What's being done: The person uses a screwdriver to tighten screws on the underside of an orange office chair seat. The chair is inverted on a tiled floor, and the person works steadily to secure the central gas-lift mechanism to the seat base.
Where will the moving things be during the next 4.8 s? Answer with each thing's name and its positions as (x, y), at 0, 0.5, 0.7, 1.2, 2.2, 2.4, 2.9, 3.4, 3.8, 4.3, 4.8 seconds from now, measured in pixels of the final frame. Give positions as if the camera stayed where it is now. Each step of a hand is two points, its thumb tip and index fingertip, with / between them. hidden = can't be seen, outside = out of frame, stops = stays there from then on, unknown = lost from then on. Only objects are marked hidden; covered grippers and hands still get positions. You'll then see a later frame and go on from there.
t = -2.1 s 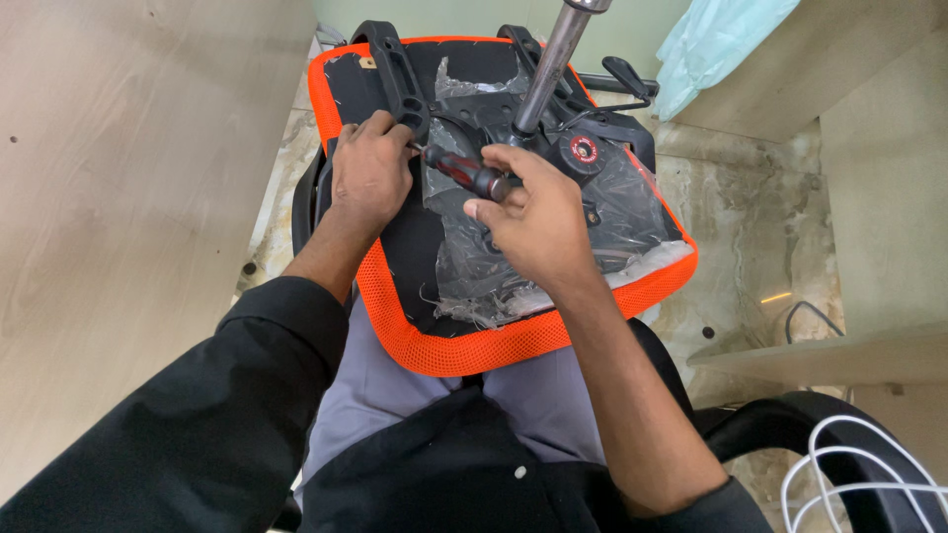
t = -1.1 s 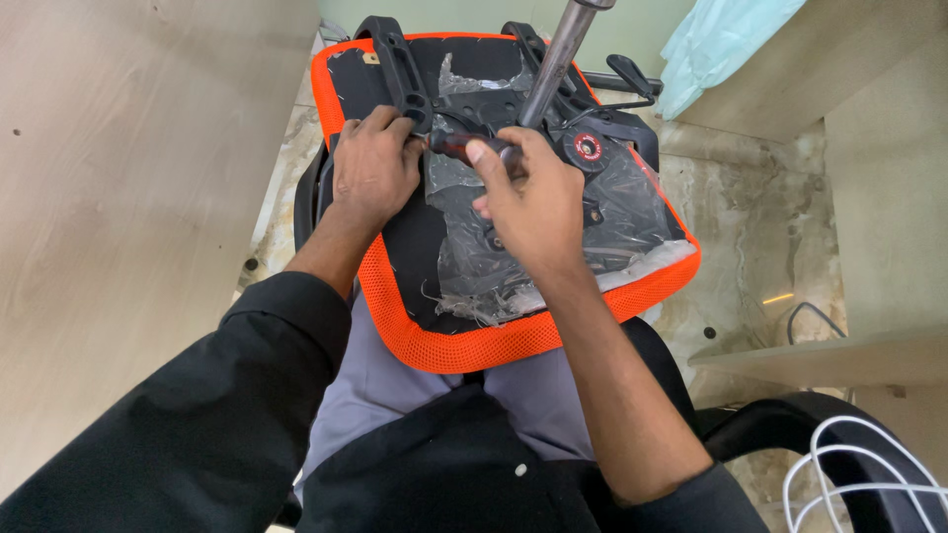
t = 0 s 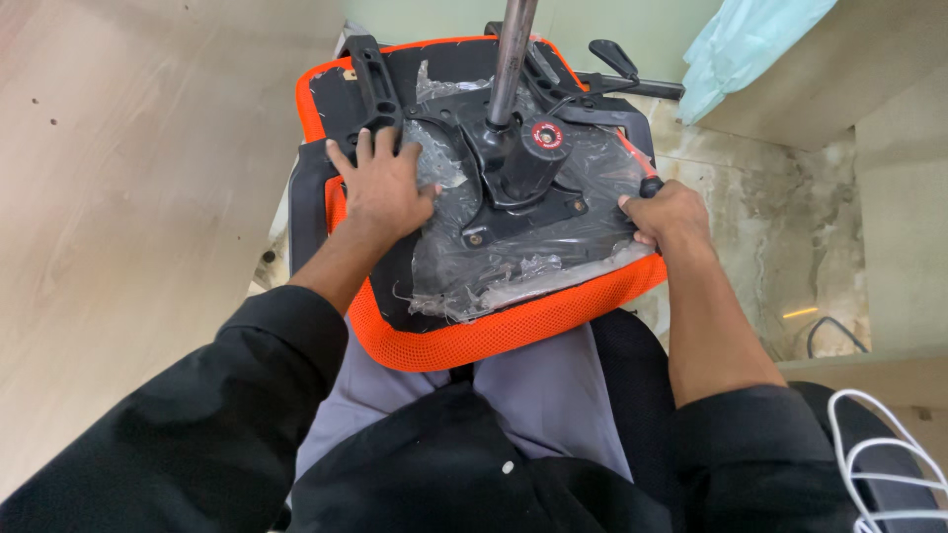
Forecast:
red and black screwdriver: (652, 188) (664, 222) (655, 244) (624, 265) (613, 291) (611, 294) (613, 304) (602, 311) (606, 309) (625, 300) (642, 285)
orange office chair seat: (481, 201) (471, 213) (464, 209) (458, 217) (455, 221) (455, 222) (458, 217) (456, 222) (457, 217) (458, 215) (470, 211)
left hand: (433, 194)/(410, 149) (500, 234)/(467, 161) (495, 233)/(454, 161) (494, 201)/(446, 175) (475, 184)/(416, 159) (470, 184)/(431, 171) (478, 180)/(431, 150) (464, 187)/(444, 181) (471, 187)/(459, 179) (490, 185)/(472, 176) (509, 168)/(495, 158)
right hand: (627, 205)/(647, 220) (621, 232)/(670, 253) (612, 259)/(666, 278) (585, 281)/(642, 308) (577, 301)/(628, 340) (575, 303)/(629, 346) (577, 307)/(626, 353) (565, 321)/(620, 369) (565, 325)/(623, 360) (592, 316)/(650, 343) (608, 300)/(660, 325)

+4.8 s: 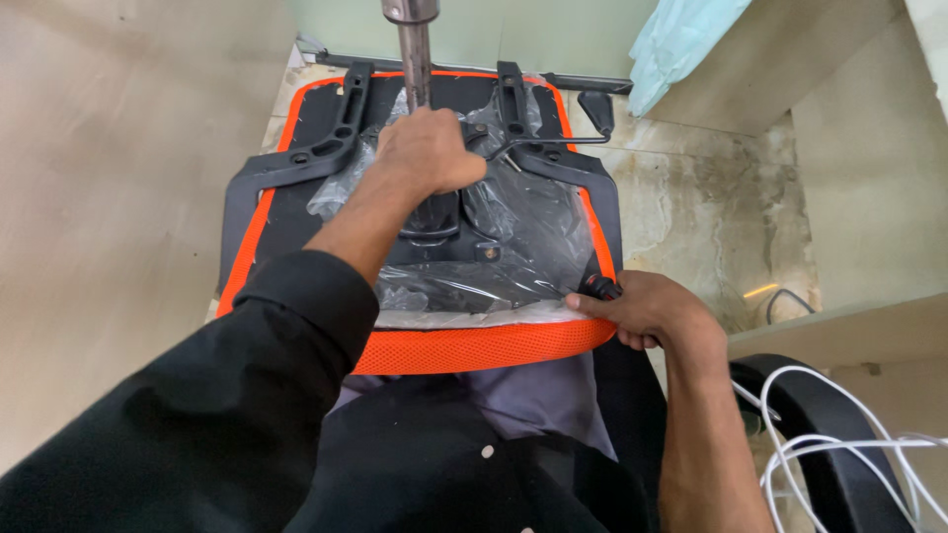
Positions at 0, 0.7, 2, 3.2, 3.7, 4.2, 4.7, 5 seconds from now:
red and black screwdriver: (600, 287) (597, 289) (538, 142) (518, 158) (508, 169) (506, 182) (521, 176) (498, 175)
left hand: (465, 172)/(452, 162) (561, 226)/(555, 189) (477, 248)/(480, 229) (475, 254)/(486, 234) (475, 249)/(479, 219) (487, 249)/(487, 225) stops
right hand: (567, 303)/(619, 327) (562, 310)/(611, 318) (512, 158)/(535, 128) (481, 186)/(505, 159) (489, 208)/(487, 182) (471, 216)/(489, 187) (491, 214)/(513, 187) (493, 216)/(501, 189)

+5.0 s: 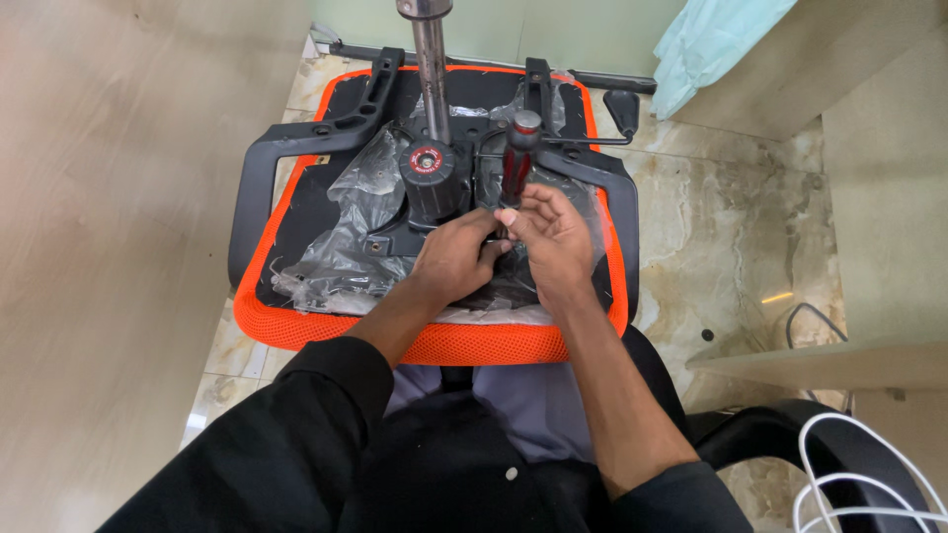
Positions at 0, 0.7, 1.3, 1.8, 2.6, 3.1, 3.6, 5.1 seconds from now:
red and black screwdriver: (515, 172) (534, 187) (512, 166) (475, 187) (520, 191) (567, 206) (588, 200) (576, 194)
left hand: (504, 249)/(503, 228) (503, 249)/(502, 230) (498, 238)/(495, 220) (484, 237)/(486, 222) (499, 246)/(501, 226) stops
right hand: (508, 214)/(518, 186) (499, 222)/(507, 191) (496, 211)/(498, 180) (479, 233)/(481, 197) (489, 225)/(499, 197) (499, 214)/(523, 193) (546, 198)/(570, 190) (530, 207)/(544, 194)

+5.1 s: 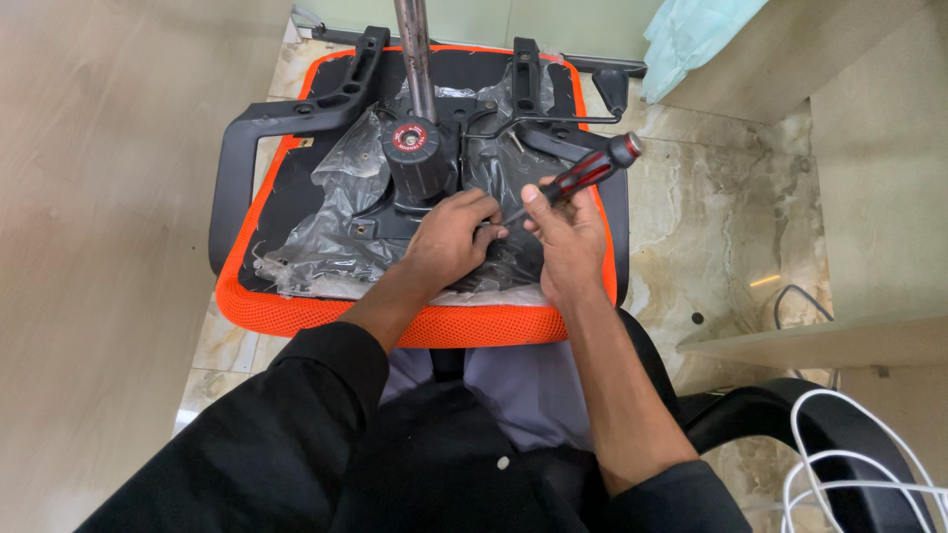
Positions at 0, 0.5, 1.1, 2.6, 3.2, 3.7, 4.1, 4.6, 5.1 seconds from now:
right hand: (529, 192)/(542, 179) (533, 188)/(550, 180) (539, 189)/(551, 172) (555, 192)/(567, 170) (545, 191)/(562, 176) (544, 186)/(560, 169) stops

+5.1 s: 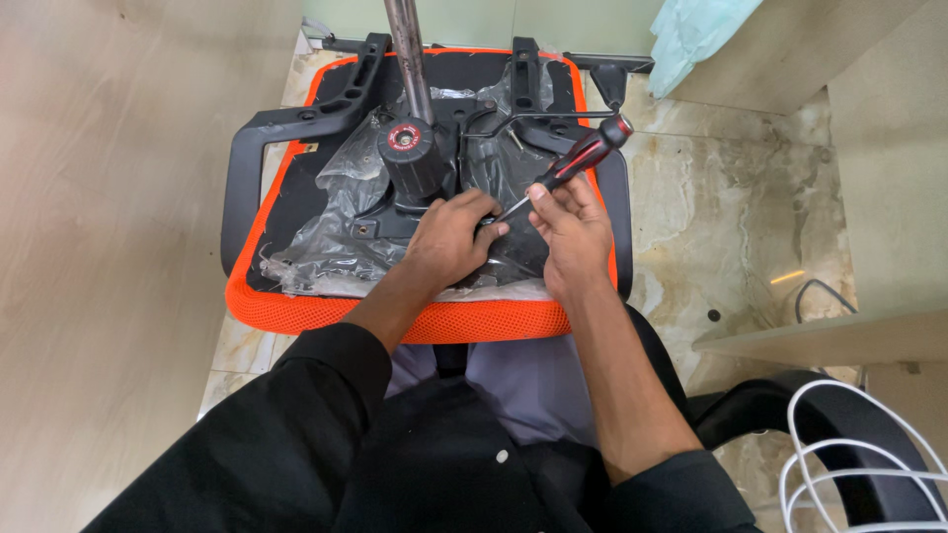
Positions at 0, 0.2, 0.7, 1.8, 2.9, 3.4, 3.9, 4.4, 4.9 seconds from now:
red and black screwdriver: (567, 167) (570, 169) (570, 174) (562, 159) (557, 162) (570, 174) (576, 185) stops

